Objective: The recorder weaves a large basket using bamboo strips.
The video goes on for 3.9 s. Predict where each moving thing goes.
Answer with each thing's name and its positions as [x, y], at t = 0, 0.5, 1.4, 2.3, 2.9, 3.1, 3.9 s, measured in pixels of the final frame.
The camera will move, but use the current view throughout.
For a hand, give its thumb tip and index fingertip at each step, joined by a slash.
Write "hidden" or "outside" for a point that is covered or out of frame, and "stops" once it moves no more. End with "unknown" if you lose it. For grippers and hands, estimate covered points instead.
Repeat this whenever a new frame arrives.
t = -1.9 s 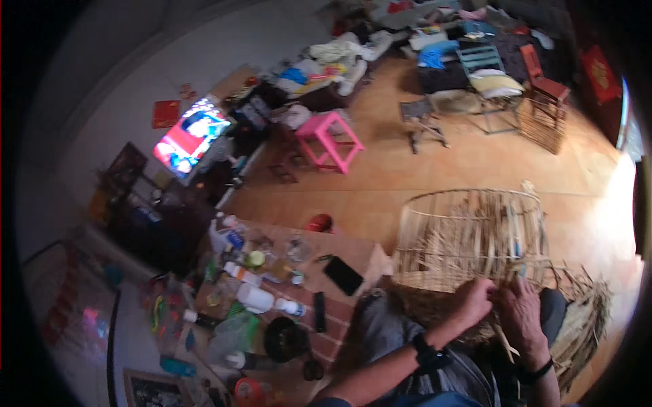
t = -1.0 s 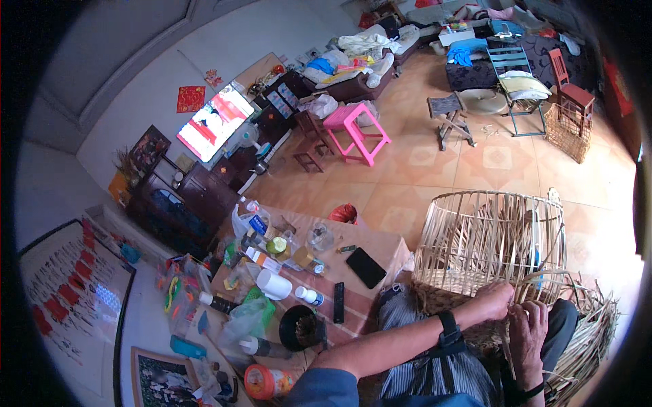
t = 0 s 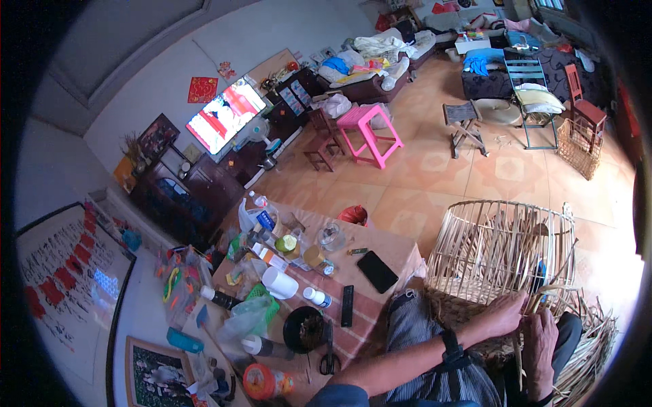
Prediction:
bunch of bamboo weaving strips: [530, 307] [530, 308] [528, 308] [530, 308] [530, 309] [526, 328] [528, 340]
right hand: [527, 327]/[532, 321] [525, 325]/[530, 323] [522, 325]/[529, 322] [523, 328]/[530, 324] [525, 330]/[530, 329] [528, 351]/[527, 348] [528, 379]/[526, 378]

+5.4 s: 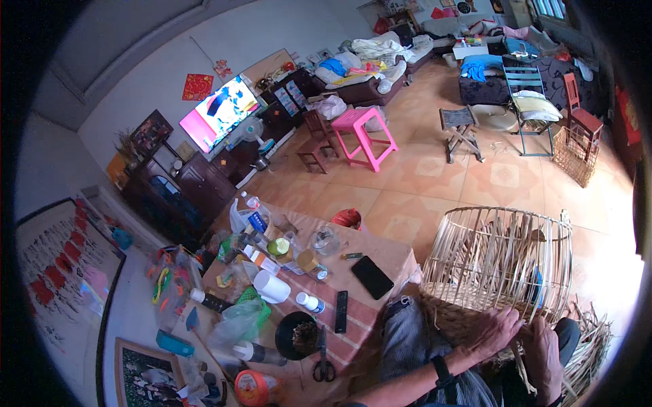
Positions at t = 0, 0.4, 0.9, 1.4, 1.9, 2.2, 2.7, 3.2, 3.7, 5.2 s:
large half-woven bamboo basket: [495, 275] [498, 273] [504, 282] [509, 280] [508, 278] [500, 276] stops
bunch of bamboo weaving strips: [520, 346] [506, 346] [510, 342] [529, 334] [544, 333] [546, 339] [523, 332] [531, 304] [538, 287] [522, 308]
left hand: [522, 322]/[512, 321] [503, 316]/[488, 322] [489, 310]/[491, 308] [482, 317]/[498, 311] [479, 326]/[497, 317] [495, 335]/[505, 319] [498, 332]/[504, 317] [496, 320]/[498, 316] [502, 319]/[503, 311] [509, 316]/[503, 314]
right hand: [525, 337]/[534, 329] [509, 335]/[511, 332] [546, 342]/[551, 344] [483, 357]/[496, 348] [508, 337]/[511, 338] [508, 332]/[513, 336] [554, 336]/[543, 351] [508, 313]/[509, 315] [534, 290]/[532, 289] [536, 327]/[539, 323]

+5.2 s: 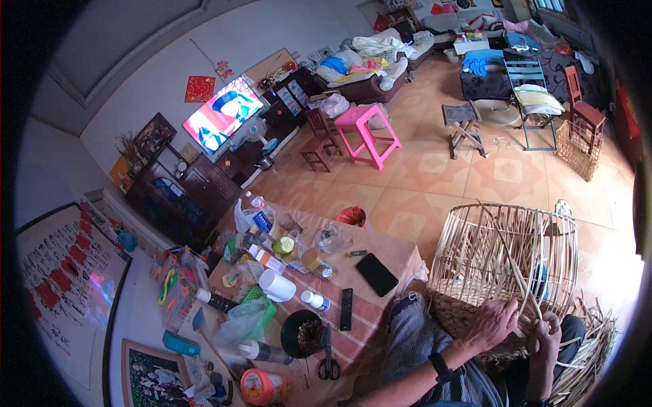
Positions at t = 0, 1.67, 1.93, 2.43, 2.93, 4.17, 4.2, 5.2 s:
large half-woven bamboo basket: [501, 273] [515, 275] [519, 274] [525, 272] [522, 272] [508, 274] [508, 274] [502, 274]
bunch of bamboo weaving strips: [528, 303] [530, 338] [534, 346] [536, 343] [532, 336] [531, 345] [530, 344] [554, 282]
left hand: [515, 312]/[509, 310] [506, 320]/[514, 315] [505, 321]/[512, 318] [504, 321]/[510, 315] [506, 314]/[515, 309] [501, 335]/[519, 318] [502, 333]/[519, 317] [514, 340]/[518, 303]
right hand: [542, 323]/[544, 319] [579, 334]/[573, 338] unknown

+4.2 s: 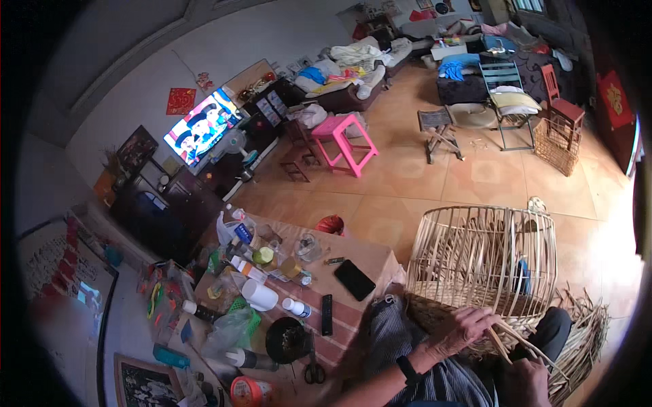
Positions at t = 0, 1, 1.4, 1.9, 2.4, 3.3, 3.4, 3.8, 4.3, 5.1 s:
large half-woven bamboo basket: [483, 273] [479, 273] [479, 273] [479, 273] [483, 272] [498, 268] [498, 270] [495, 271] [481, 271] [478, 272]
bunch of bamboo weaving strips: [511, 339] [532, 277] [522, 281] [512, 291] [508, 330] [510, 330] [516, 330] [522, 332] [522, 336] [520, 337]
left hand: [482, 330]/[497, 313] [496, 336]/[497, 300] [497, 331]/[496, 311] [493, 328]/[497, 309] [490, 321]/[496, 314] [491, 321]/[503, 311] [490, 320]/[503, 311] [492, 320]/[505, 314] [500, 326]/[506, 317] [497, 330]/[506, 315]
right hand: [512, 373]/[514, 370] [515, 286]/[514, 280] [506, 296]/[509, 288] [512, 311]/[521, 294] [515, 352]/[517, 346] [521, 331]/[514, 339] [550, 323]/[540, 329] [563, 332]/[558, 331] [583, 345]/[572, 344] [516, 359]/[512, 353]

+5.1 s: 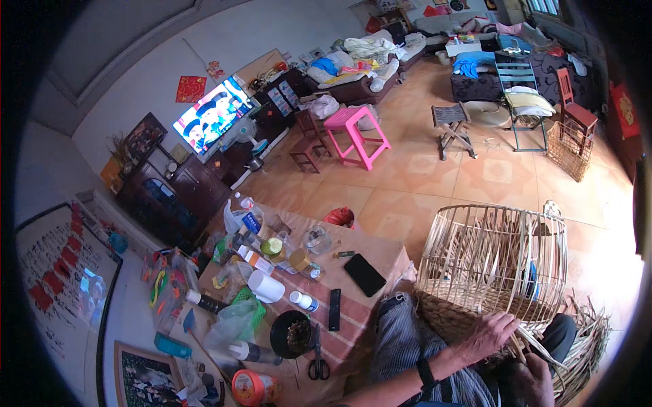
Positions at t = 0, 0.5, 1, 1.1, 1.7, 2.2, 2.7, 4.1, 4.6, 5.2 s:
bunch of bamboo weaving strips: [528, 342] [538, 321] [537, 285] [537, 287] [528, 300] [529, 323] [526, 338] [506, 337] [504, 346] [515, 338]
left hand: [506, 333]/[516, 318] [509, 326]/[512, 317] [513, 332]/[516, 310] [508, 333]/[512, 313] [510, 333]/[511, 319] [518, 335]/[519, 312] [524, 320]/[516, 317] [503, 312]/[490, 316] [496, 311]/[492, 306] [497, 319]/[495, 313]
right hand: [522, 364]/[518, 357] [528, 327]/[533, 322] [535, 286]/[533, 287] [530, 297]/[530, 301] [534, 306]/[538, 293] [540, 328]/[545, 328] [547, 318]/[545, 315] [531, 337]/[520, 351] [508, 380]/[507, 379] [488, 348]/[494, 343]

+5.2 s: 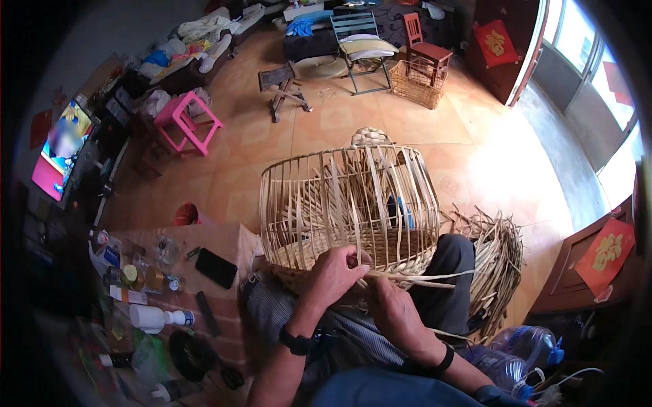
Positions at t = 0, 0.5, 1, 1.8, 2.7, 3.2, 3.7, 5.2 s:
bunch of bamboo weaving strips: [397, 279] [409, 281] [426, 279] [411, 280] [411, 277] [408, 280] [388, 274] [381, 270]
left hand: [366, 268]/[361, 261] [366, 269]/[368, 260] [377, 264]/[371, 262] [373, 267]/[368, 262] [370, 256]/[367, 256] [370, 257]/[364, 255] [371, 251]/[363, 246] [374, 250]/[374, 237]
right hand: [372, 299]/[375, 291] [367, 297]/[360, 286] [389, 277]/[393, 276] [390, 281]/[396, 281] [384, 271]/[394, 275] [388, 278]/[389, 278] [385, 272]/[389, 267] [387, 256]/[386, 251]

